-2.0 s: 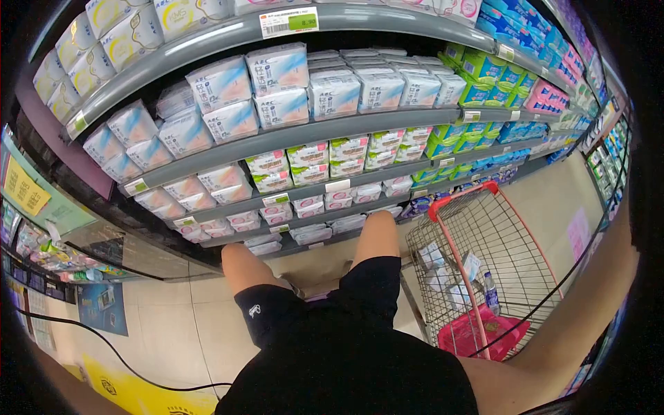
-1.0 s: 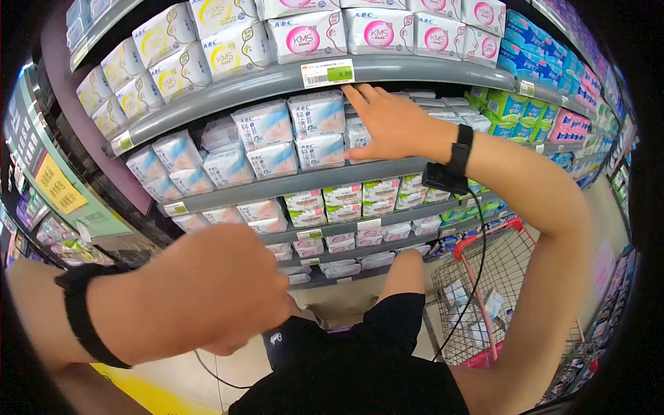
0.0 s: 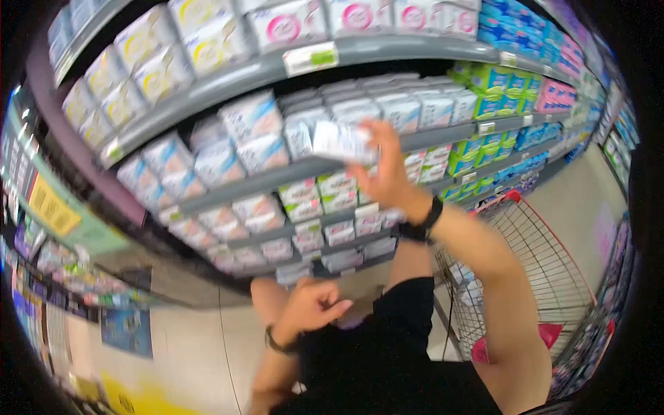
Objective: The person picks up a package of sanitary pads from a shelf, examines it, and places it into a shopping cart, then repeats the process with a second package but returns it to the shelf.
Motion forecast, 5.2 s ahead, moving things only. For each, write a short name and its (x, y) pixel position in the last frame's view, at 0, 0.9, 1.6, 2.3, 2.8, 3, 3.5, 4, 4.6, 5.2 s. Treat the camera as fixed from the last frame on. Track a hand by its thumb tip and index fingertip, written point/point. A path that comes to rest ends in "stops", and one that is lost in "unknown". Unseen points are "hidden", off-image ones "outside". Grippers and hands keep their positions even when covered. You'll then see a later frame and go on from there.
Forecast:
white and blue ABC sanitary pad pack: (343, 143) (350, 295) (342, 262) (336, 254) (335, 250) (333, 256) (338, 260) (333, 247) (334, 260) (334, 259)
left hand: (344, 301)/(323, 303) (351, 308)/(335, 276) (352, 275)/(337, 246) (334, 267)/(324, 247) (331, 264)/(307, 235) (333, 259)/(312, 235) (332, 264)/(328, 244) (331, 262)/(319, 242) (342, 269)/(332, 251) (339, 270)/(335, 257)
right hand: (352, 163)/(366, 138) (360, 278)/(356, 282) (361, 254)/(351, 252) (350, 258)/(345, 246) (348, 253)/(345, 229) (344, 263)/(340, 236) (346, 257)/(341, 241) (348, 253)/(352, 229) (352, 257)/(348, 247) (345, 275)/(346, 238)

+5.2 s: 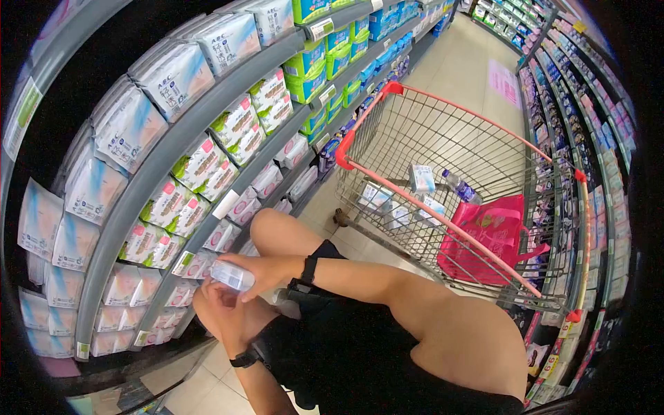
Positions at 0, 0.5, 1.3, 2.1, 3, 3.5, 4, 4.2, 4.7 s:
white and blue ABC sanitary pad pack: (231, 276) (353, 154) (395, 152) stops
left hand: (239, 293)/(224, 284) (255, 295)/(247, 286) (255, 295)/(248, 289) (194, 392)/(191, 402) unknown
right hand: (246, 299)/(218, 258) (373, 164)/(341, 146) (226, 135)/(194, 175) (176, 102)/(193, 98) (573, 50)/(574, 43) unknown

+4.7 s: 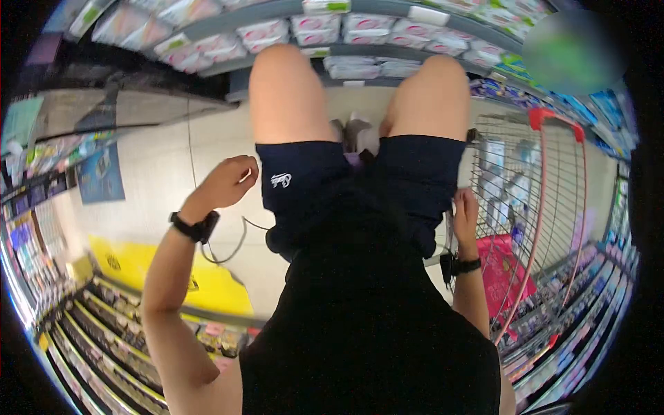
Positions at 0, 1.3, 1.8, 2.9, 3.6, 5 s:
left hand: (256, 182)/(254, 179) (292, 265)/(292, 258) (366, 160)/(367, 149) (315, 277)/(317, 265) (289, 277)/(289, 271) (365, 307)/(337, 277)
right hand: (454, 195)/(454, 188) (410, 307)/(412, 304) (411, 358)/(413, 354) (444, 260)/(453, 259) (451, 202)/(456, 196) unknown

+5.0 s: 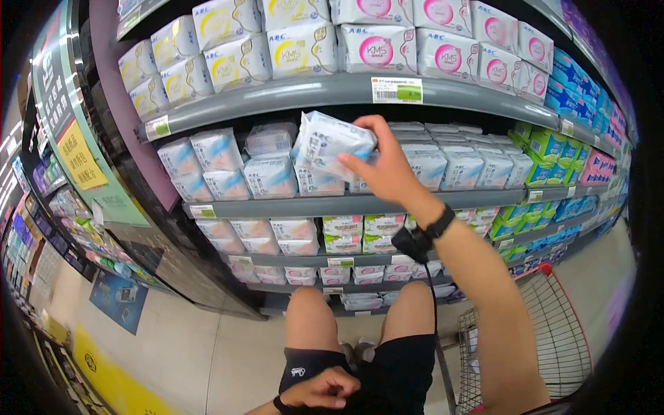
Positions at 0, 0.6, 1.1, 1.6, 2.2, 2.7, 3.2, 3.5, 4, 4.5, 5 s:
white and blue ABC sanitary pad pack: (336, 145) (376, 312) (369, 297) (370, 300) (361, 302) (361, 310) (366, 301) (363, 300) (362, 300) (359, 303) (366, 306)
left hand: (345, 400)/(332, 394) (374, 322)/(369, 292) (364, 300)/(361, 286) (363, 300)/(364, 287) (352, 299)/(353, 295) (349, 304)/(353, 300) (356, 297)/(361, 292) (357, 297)/(358, 291) (349, 294)/(350, 289) (361, 309)/(352, 288) (363, 310)/(359, 297)
right hand: (345, 160)/(355, 127) (386, 302)/(381, 295) (384, 288)/(383, 283) (385, 287)/(377, 289) (379, 291)/(369, 293) (374, 298)/(367, 300) (385, 293)/(376, 296) (383, 292)/(374, 296) (377, 300)/(375, 289) (368, 311)/(368, 298) (375, 304)/(373, 293)

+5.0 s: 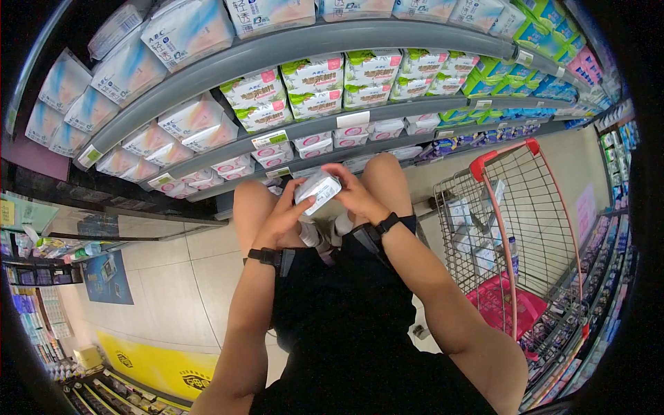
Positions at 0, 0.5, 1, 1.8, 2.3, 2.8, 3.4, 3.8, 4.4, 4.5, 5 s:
white and blue ABC sanitary pad pack: (317, 191) (306, 188) (314, 190) (316, 188) (310, 186) (306, 188) (319, 183) (319, 184) (319, 183) (319, 184) (302, 188)
left hand: (314, 198)/(306, 180) (311, 199)/(287, 171) (312, 197)/(305, 182) (300, 191)/(300, 178) (297, 188)/(289, 174) (276, 181)/(286, 170) (295, 189)/(302, 179) (301, 192)/(308, 186) (301, 194)/(308, 185) (303, 196)/(308, 185) (294, 188)/(299, 180)
right hand: (328, 186)/(323, 171) (323, 194)/(320, 174) (330, 191)/(323, 172) (329, 184)/(326, 167) (332, 183)/(326, 162) (329, 181)/(325, 169) (339, 172)/(326, 167) (343, 168)/(325, 167) (343, 171)/(327, 168) (343, 171)/(327, 168) (336, 182)/(321, 180)

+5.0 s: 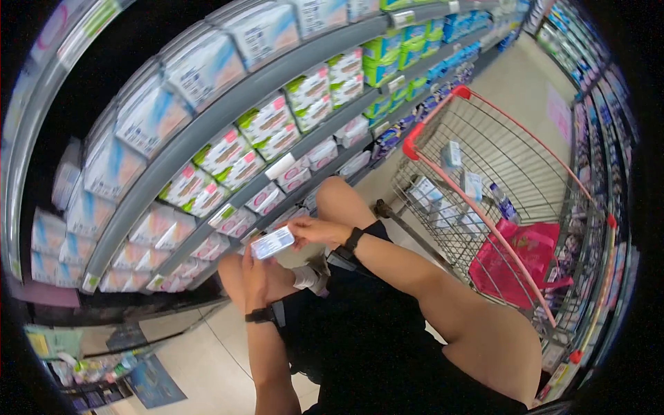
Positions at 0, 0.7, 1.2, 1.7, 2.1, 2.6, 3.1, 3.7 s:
white and blue ABC sanitary pad pack: (272, 242) (271, 236) (274, 234) (422, 134) (467, 175) stops
left hand: (257, 248)/(260, 238) (258, 247)/(264, 243) (259, 250)/(263, 243) (277, 249)/(282, 246) (283, 248)/(286, 245) (210, 282)/(207, 277) (74, 223)/(56, 190) (58, 192)/(68, 129)
right hand: (289, 226)/(278, 230) (289, 229)/(280, 220) (289, 240)/(280, 217) (411, 131)/(387, 122) (366, 150)/(338, 158) (282, 209)/(279, 219) (278, 215)/(276, 223) (286, 217)/(283, 225)

